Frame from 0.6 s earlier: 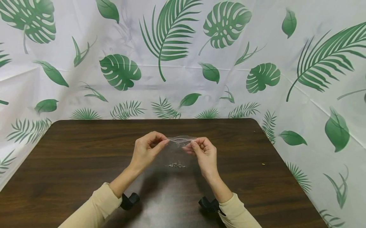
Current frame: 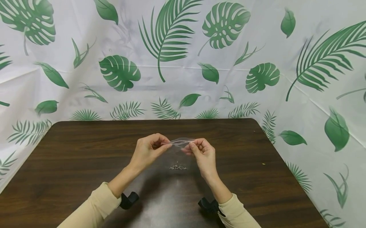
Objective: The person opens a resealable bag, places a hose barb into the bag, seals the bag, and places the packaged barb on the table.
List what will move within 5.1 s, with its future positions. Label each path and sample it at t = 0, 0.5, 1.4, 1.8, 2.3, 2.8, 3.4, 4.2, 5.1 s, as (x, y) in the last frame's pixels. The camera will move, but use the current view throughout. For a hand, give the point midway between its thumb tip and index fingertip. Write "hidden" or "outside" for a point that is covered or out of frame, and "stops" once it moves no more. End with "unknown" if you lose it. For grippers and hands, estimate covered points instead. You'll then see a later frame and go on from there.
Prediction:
left hand: (172, 145) (172, 145) (175, 147) (176, 147) (178, 148) (179, 149) (182, 149) (183, 150) (178, 147)
right hand: (192, 144) (192, 144) (191, 146) (190, 147) (189, 148) (188, 149) (187, 150) (186, 150) (189, 147)

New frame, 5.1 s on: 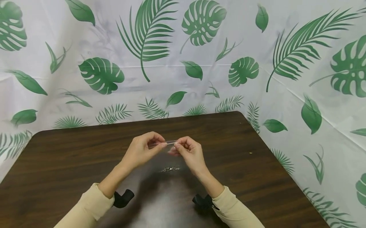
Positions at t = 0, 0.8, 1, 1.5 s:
clear resealable bag containing metal hose barbs: (168, 157) (164, 164) (161, 169) (159, 161)
left hand: (166, 145) (156, 163) (154, 165) (151, 156)
right hand: (177, 144) (179, 151) (175, 153) (169, 144)

